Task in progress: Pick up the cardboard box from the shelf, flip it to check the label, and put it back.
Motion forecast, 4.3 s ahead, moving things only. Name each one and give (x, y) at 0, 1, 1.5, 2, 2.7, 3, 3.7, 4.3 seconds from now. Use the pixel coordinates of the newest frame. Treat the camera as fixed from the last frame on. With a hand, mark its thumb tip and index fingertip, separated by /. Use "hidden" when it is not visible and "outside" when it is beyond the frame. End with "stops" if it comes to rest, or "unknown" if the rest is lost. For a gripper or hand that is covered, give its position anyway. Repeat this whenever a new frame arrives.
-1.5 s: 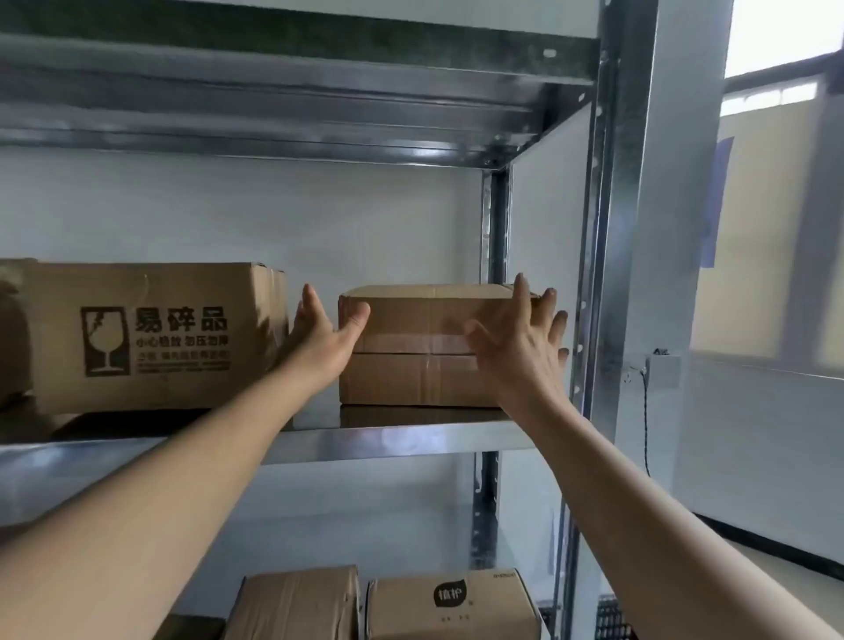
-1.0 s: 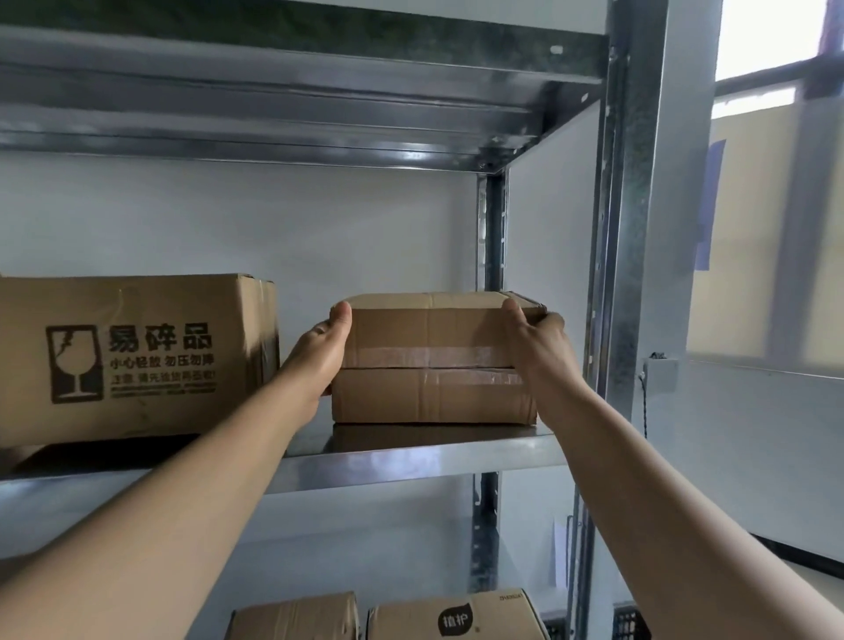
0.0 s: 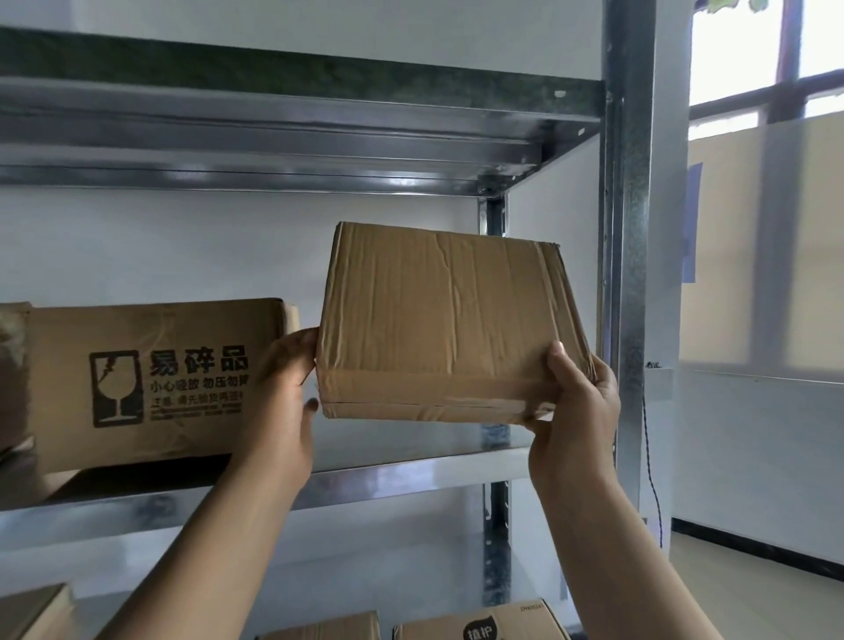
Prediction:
plain cardboard box with white shipping label: (448, 325) (414, 332) (414, 339) (450, 327) (470, 308) (467, 335) (450, 341) (429, 343)
left hand: (330, 338)/(345, 345) (310, 363)/(331, 359) (352, 358)/(354, 337) (348, 347)/(371, 326) (389, 352)/(384, 324) (350, 357)/(330, 331) (299, 350)/(321, 356) (289, 364)/(321, 351)
right hand: (544, 347)/(562, 340) (513, 359)/(542, 327) (477, 352)/(488, 323) (494, 350)/(494, 333) (551, 338)/(527, 334) (583, 370)/(554, 357) (594, 382)/(546, 364) (543, 396)/(505, 384)

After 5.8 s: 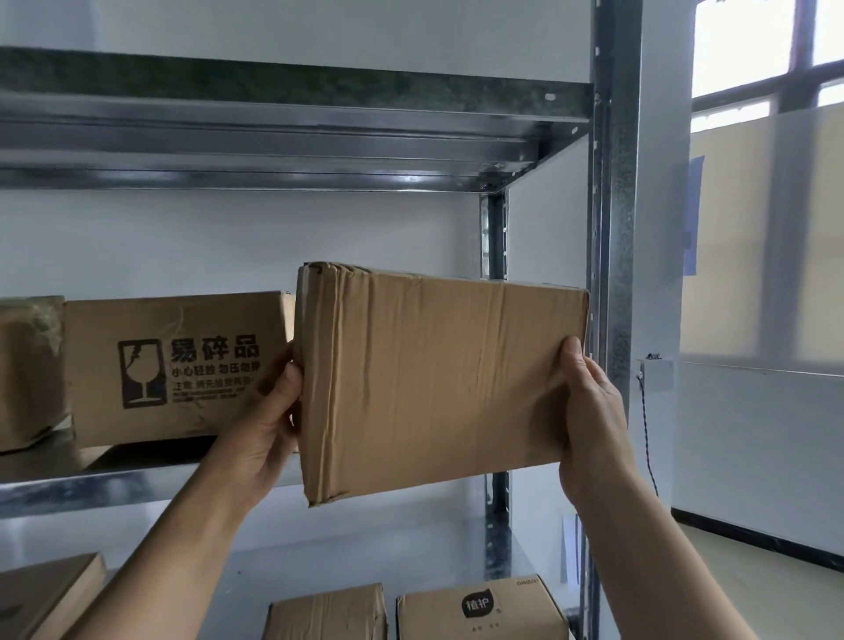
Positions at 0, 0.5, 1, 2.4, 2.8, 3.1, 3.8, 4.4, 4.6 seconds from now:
plain cardboard box with white shipping label: (438, 377) (414, 338) (413, 332) (490, 294) (471, 298) (454, 318) (449, 327) (442, 313) (440, 317)
left hand: (300, 381)/(321, 351) (305, 345)/(300, 316) (375, 331)/(323, 306) (359, 305)/(328, 298) (344, 282)/(351, 302) (339, 289)/(341, 290) (291, 262)/(306, 276) (281, 263)/(310, 277) (301, 296)/(319, 303)
right hand: (563, 338)/(535, 351) (492, 305)/(549, 293) (422, 359)/(487, 303) (617, 310)/(577, 315) (609, 314)/(569, 316) (589, 309)/(564, 325) (617, 283)/(561, 314) (585, 295)/(541, 299) (573, 320)/(550, 317)

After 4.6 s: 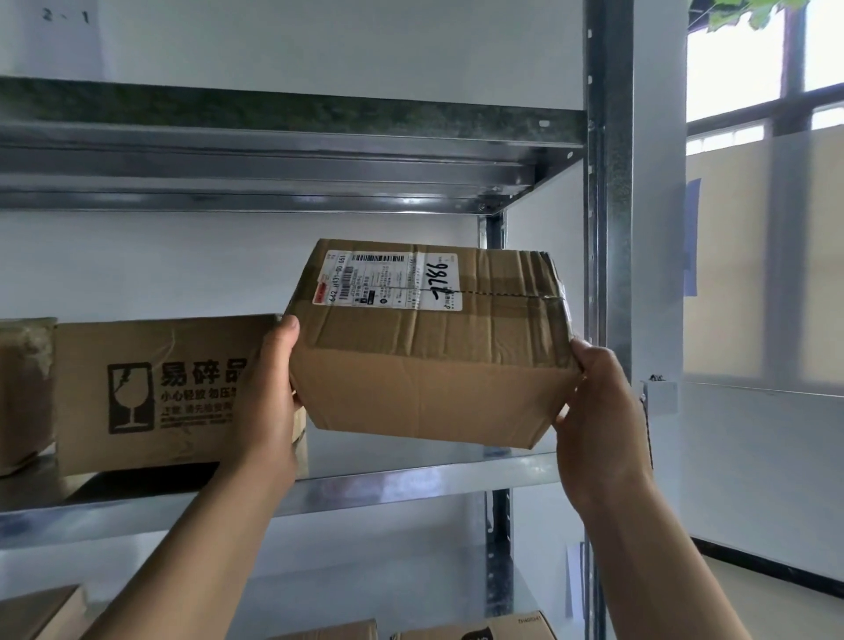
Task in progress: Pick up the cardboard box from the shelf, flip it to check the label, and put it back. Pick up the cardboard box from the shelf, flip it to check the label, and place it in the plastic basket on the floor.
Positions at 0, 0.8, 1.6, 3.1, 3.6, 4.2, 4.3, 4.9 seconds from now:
plain cardboard box with white shipping label: (433, 343) (451, 371) (454, 390) (333, 399) stops
cardboard box with fragile glass print: (164, 395) (164, 395) (164, 395) (203, 389) (202, 391) (193, 371) (194, 370) (155, 387)
left hand: (291, 321)/(310, 327) (349, 373)/(357, 368) (355, 401)/(364, 396) (53, 404)/(76, 400) (51, 413)/(68, 417) (24, 417)/(28, 390) (17, 418)/(26, 376) outside/(13, 369)
right hand: (570, 347)/(545, 344) (544, 410)/(528, 373) (510, 445)/(549, 393) (250, 426)/(305, 400) (256, 435)/(275, 410) (249, 430)/(257, 413) (248, 423)/(264, 409) (251, 380)/(252, 377)

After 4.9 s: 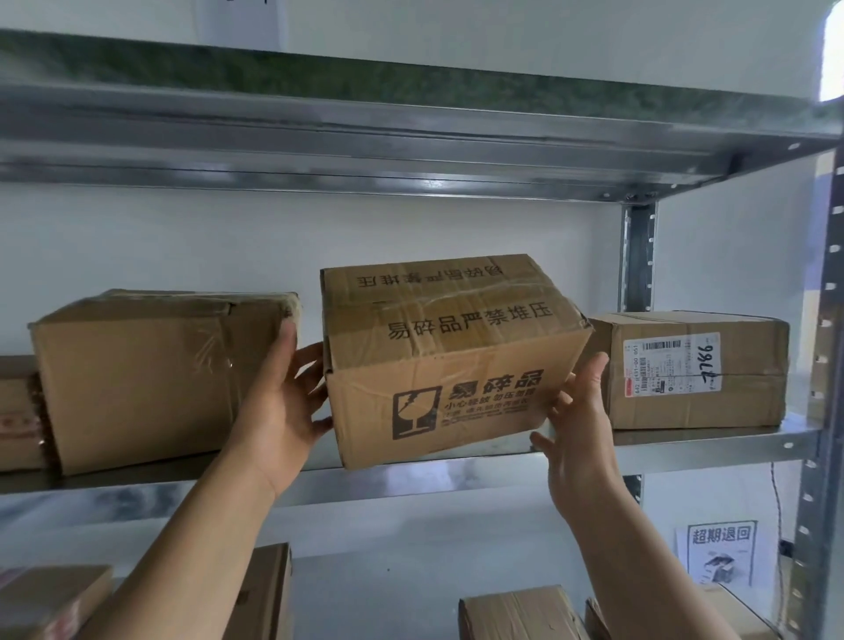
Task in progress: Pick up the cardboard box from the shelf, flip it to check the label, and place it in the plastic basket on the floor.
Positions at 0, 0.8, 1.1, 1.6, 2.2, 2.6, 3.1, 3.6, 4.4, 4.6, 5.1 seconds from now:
cardboard box with fragile glass print: (451, 359) (461, 332) (471, 321) (457, 323) (437, 332) (428, 345) (450, 346) (475, 330) (439, 333) (432, 324) (415, 313)
left hand: (299, 324)/(346, 338) (331, 351)/(363, 342) (339, 360)/(361, 365) (330, 354)/(361, 358) (359, 343)/(344, 328) (382, 352)/(344, 308) (367, 353)/(351, 326) (337, 357)/(339, 343) (326, 343)/(326, 340) (313, 333)/(310, 338) (266, 296)/(287, 313)
right hand: (596, 353)/(540, 352) (573, 345)/(560, 349) (596, 350)/(572, 353) (554, 365)/(559, 341) (506, 339)/(515, 316) (467, 360)/(493, 319) (513, 363)/(501, 348) (573, 364)/(551, 363) (560, 372)/(531, 365) (568, 358)/(552, 347) (492, 402)/(535, 313)

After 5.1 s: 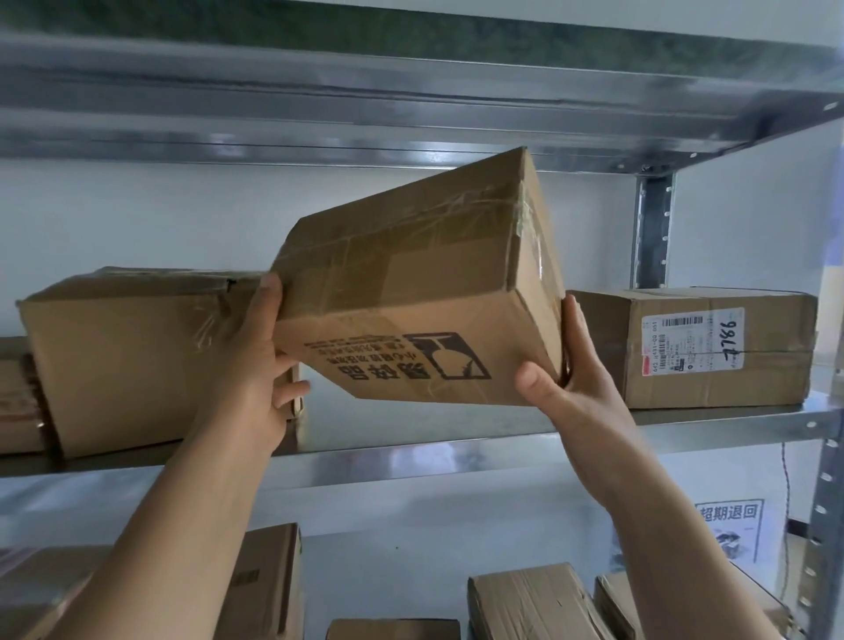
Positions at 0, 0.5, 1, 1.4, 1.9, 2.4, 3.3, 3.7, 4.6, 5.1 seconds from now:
cardboard box with fragile glass print: (425, 288) (457, 319) (461, 283) (437, 283) (398, 266) (448, 269) (495, 297) (476, 317) (455, 307) (469, 296)
left hand: (266, 270)/(289, 289) (288, 297)/(317, 283) (313, 332)/(342, 324) (305, 311)/(345, 321) (310, 312)/(327, 309) (370, 315)/(376, 288) (336, 306)/(336, 284) (328, 299)/(349, 306) (328, 311)/(341, 319) (342, 318)/(351, 295)
right hand: (513, 380)/(553, 287) (558, 329)/(542, 339) (578, 320)/(540, 348) (549, 321)/(524, 357) (499, 321)/(498, 280) (460, 327)/(486, 283) (591, 304)/(565, 311) (590, 325)/(551, 318) (574, 314)/(547, 332) (550, 314)/(546, 344)

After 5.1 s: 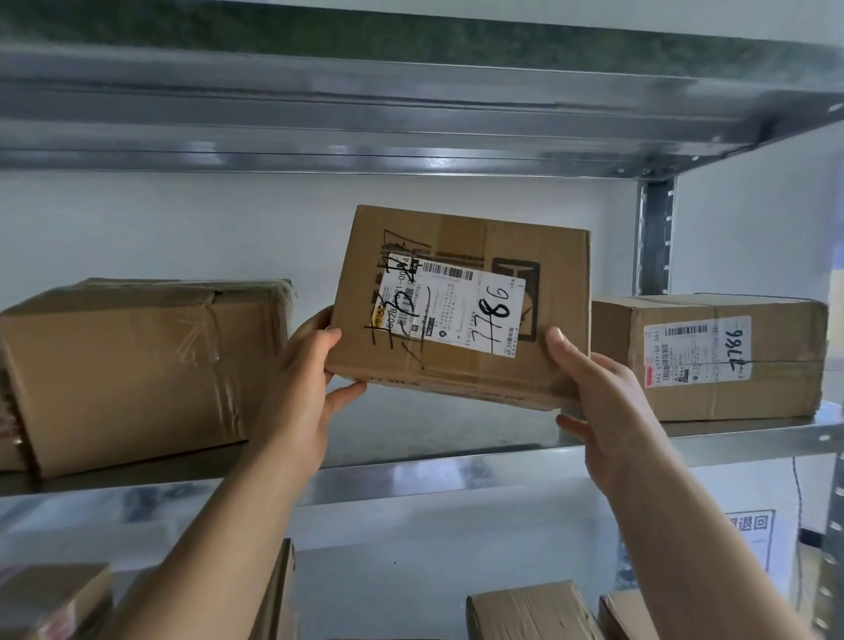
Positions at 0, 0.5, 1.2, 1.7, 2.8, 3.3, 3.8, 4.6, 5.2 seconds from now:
cardboard box with fragile glass print: (462, 306) (477, 308) (641, 564) outside hidden outside outside outside outside
left hand: (330, 330)/(339, 306) (345, 308)/(346, 307) (435, 464)/(501, 391) outside outside outside outside outside outside
right hand: (546, 325)/(542, 356) (565, 355)/(551, 346) outside unknown

